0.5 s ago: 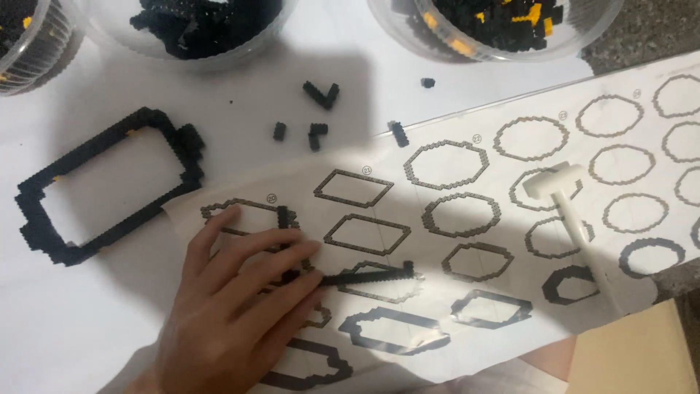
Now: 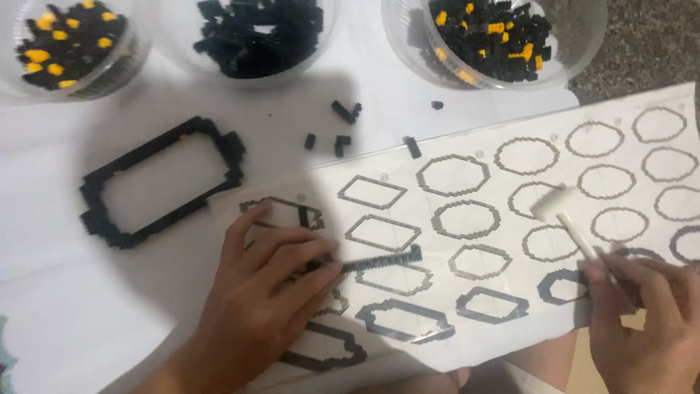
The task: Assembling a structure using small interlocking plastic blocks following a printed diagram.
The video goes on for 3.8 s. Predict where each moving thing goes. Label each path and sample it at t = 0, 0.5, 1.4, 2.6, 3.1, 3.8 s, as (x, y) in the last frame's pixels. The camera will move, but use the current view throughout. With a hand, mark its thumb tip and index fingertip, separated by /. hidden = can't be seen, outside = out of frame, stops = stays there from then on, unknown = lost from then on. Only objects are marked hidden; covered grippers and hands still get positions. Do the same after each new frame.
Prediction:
L-shaped black block assembly: (350, 266) (358, 228) (352, 229) (363, 244) (357, 248) (357, 257)
small white plastic hammer: (575, 232) (581, 236) (491, 270) (398, 276) (422, 280) (385, 244)
left hand: (342, 275)/(340, 266) (340, 239)/(340, 239) (344, 231)/(338, 233) (361, 264)/(351, 228) (355, 262)/(347, 234) (356, 261)/(323, 164)
right hand: (592, 261)/(610, 262) (631, 278)/(638, 282) (542, 316)/(541, 335) (470, 327)/(476, 351) (494, 314)/(485, 331) (454, 282)/(475, 315)

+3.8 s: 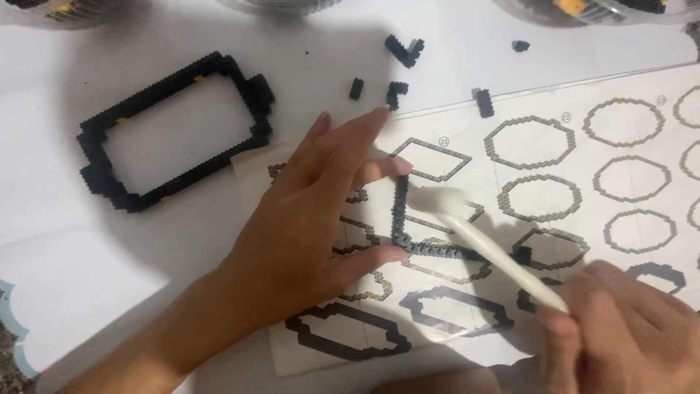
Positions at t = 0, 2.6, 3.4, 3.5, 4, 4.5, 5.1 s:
L-shaped black block assembly: (421, 248) (425, 244) (425, 243) (422, 253) (345, 267) (344, 251) (301, 228)
small white plastic hammer: (479, 241) (644, 172) stops
left hand: (412, 250)/(385, 122) (421, 267)/(411, 211) (405, 295)/(372, 120) (372, 245)/(353, 115) (418, 277)/(443, 268) (433, 306)/(457, 267) (413, 271)/(429, 261)
right hand: (547, 286)/(561, 324) (636, 250)/(660, 221) (483, 267)/(494, 261) (488, 270)/(500, 264) (465, 329)/(487, 278) (466, 293)/(462, 289) (532, 142)/(526, 135)

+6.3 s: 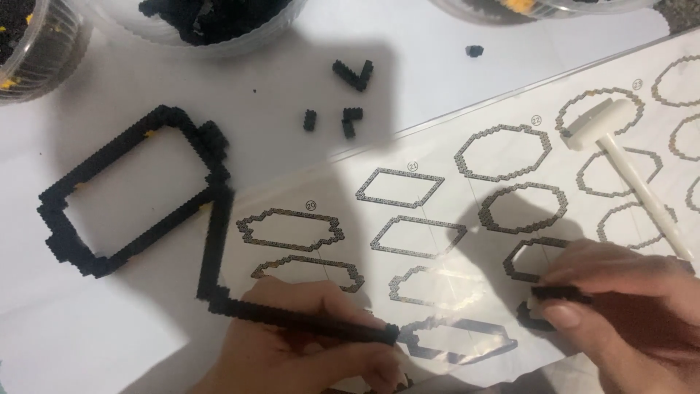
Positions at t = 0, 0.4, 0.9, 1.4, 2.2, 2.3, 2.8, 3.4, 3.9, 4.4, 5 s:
L-shaped black block assembly: (249, 312) (247, 316) (240, 311) (221, 304) (227, 305) (221, 306) (226, 307) (234, 308) (237, 294) (204, 322) (185, 377)
short black block strip: (558, 293) (533, 280) (436, 334) (414, 316) (397, 324) (396, 322) (398, 321) (403, 311) (411, 312) (393, 322) hidden
short black block strip: (365, 73) (365, 73) (365, 73) (365, 73) (365, 73) (365, 73) (365, 73) (365, 73) (365, 73) (365, 73) (398, 89)
left hand: (399, 359)/(392, 349) (399, 357)/(396, 346) (374, 327)/(391, 311) (365, 329)/(386, 323) (367, 336)/(384, 335) (360, 336)/(384, 334) (372, 341)/(392, 347) (370, 337)/(388, 338) (390, 343)/(393, 335) (392, 359)/(390, 359) (386, 353)/(399, 321)
right hand: (542, 307)/(566, 288) (524, 297)/(540, 274) (435, 350)/(428, 327) (418, 320)/(402, 307) (392, 325)/(380, 334) (391, 325)/(377, 329) (395, 321)/(383, 328) (404, 320)/(392, 311) (412, 324)/(411, 315) (422, 239)/(403, 259) (386, 98)/(408, 102)

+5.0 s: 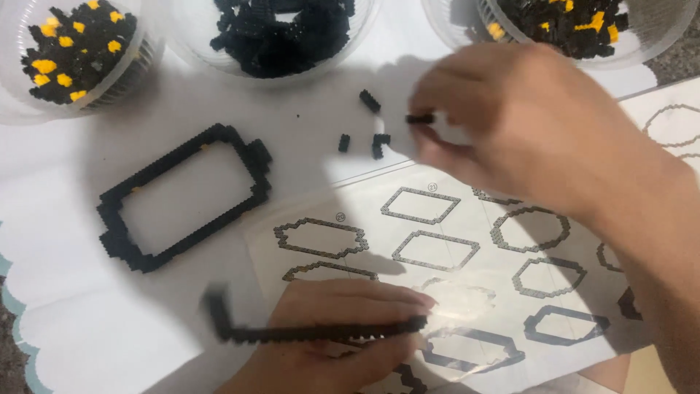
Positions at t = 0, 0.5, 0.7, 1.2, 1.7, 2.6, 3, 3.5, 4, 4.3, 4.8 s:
L-shaped black block assembly: (268, 335) (275, 332) (274, 324) (307, 274) (363, 223) (346, 213) (348, 191) (343, 193) (341, 194) stops
short black block strip: (421, 118) hidden hidden hidden hidden (456, 339) (434, 310) (421, 297) stops
left hand: (416, 339)/(426, 313) (423, 366)/(438, 358) (417, 352)/(429, 360) (426, 345)/(443, 342) (412, 352)/(419, 320) (402, 324)/(418, 313) (398, 314)/(411, 325) (390, 307)/(410, 310) (392, 305)/(410, 310) (390, 302)/(411, 310) (383, 304)/(403, 319)
right hand: (418, 126)/(435, 130) (467, 377)/(440, 351) (426, 336)/(423, 357) (432, 340)/(413, 329) (415, 330)/(413, 324) (460, 358)/(449, 332) (438, 314)/(422, 311) (422, 297)/(408, 306) stops

